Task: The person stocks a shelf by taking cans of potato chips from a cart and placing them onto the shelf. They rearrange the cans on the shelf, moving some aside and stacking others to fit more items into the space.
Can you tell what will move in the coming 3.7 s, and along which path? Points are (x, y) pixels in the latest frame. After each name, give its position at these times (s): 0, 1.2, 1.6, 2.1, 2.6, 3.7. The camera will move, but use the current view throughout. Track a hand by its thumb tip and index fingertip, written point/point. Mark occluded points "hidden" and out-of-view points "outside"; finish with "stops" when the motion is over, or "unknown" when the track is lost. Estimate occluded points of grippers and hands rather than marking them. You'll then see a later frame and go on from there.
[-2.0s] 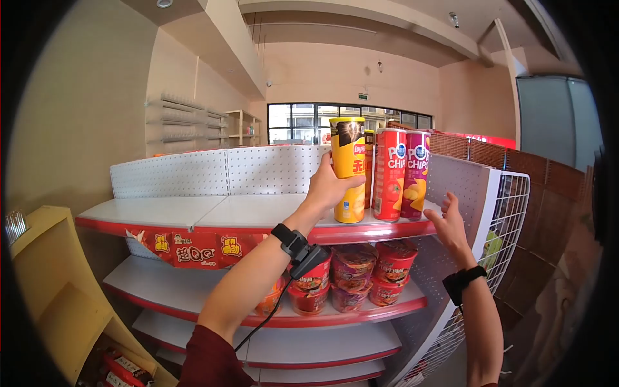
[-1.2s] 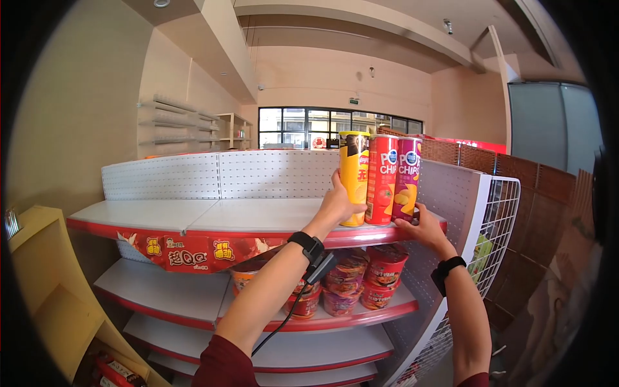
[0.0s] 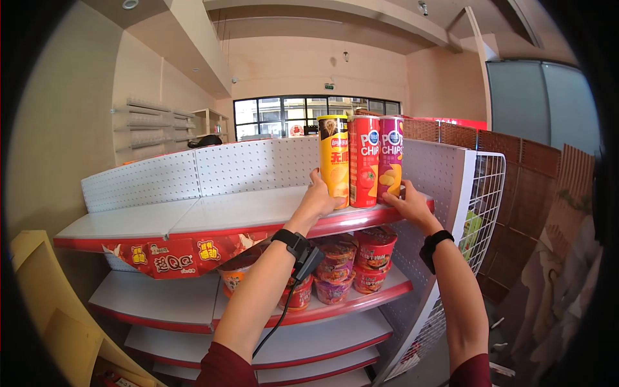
left hand: (344, 200)/(315, 170) outside outside outside outside outside
right hand: (384, 195)/(400, 184) outside outside outside outside outside

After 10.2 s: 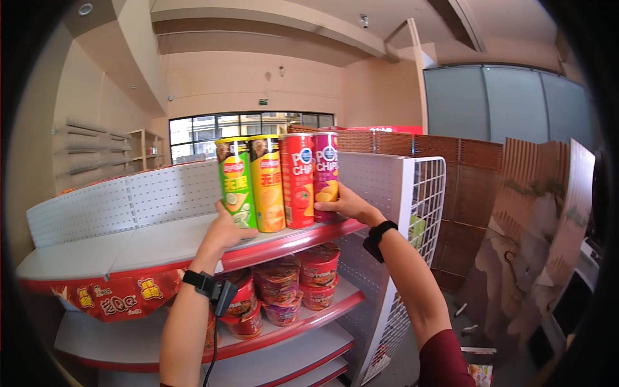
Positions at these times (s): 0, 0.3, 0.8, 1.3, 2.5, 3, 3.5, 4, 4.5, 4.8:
left hand: (258, 232)/(226, 201) (257, 229)/(221, 199) (271, 186)/(234, 150) (311, 158)/(294, 131) (305, 157)/(301, 117) (190, 152)/(192, 177) (217, 84)/(222, 104) (283, 150)/(267, 137) (284, 143)/(275, 133) (282, 145)/(270, 134)
right hand: (315, 207)/(318, 187) (336, 172)/(327, 182) (334, 142)/(344, 136) (320, 137)/(311, 132) (341, 144)/(320, 147) (324, 206)/(338, 173) (289, 132)/(297, 111) (285, 150)/(294, 133) (287, 148)/(292, 133) (294, 146)/(299, 132)

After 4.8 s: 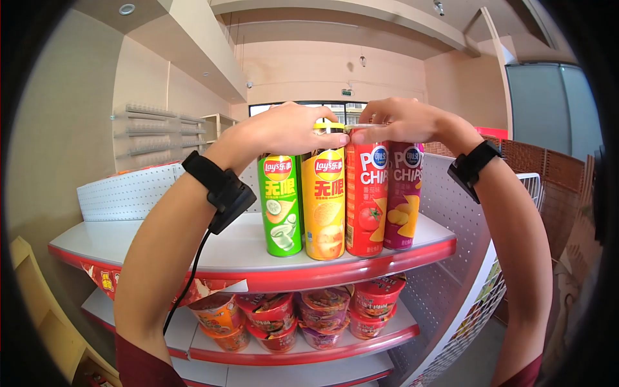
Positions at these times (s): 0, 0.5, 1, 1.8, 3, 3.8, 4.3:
left hand: (342, 141)/(329, 125) (299, 148)/(291, 129) (303, 149)/(296, 131) (307, 152)/(291, 128) (267, 289)/(243, 247) (268, 280)/(257, 249) outside
right hand: (358, 143)/(370, 123) (406, 148)/(400, 130) (402, 149)/(399, 130) (369, 143)/(377, 125) (401, 241)/(426, 203) (413, 253)/(436, 217) outside

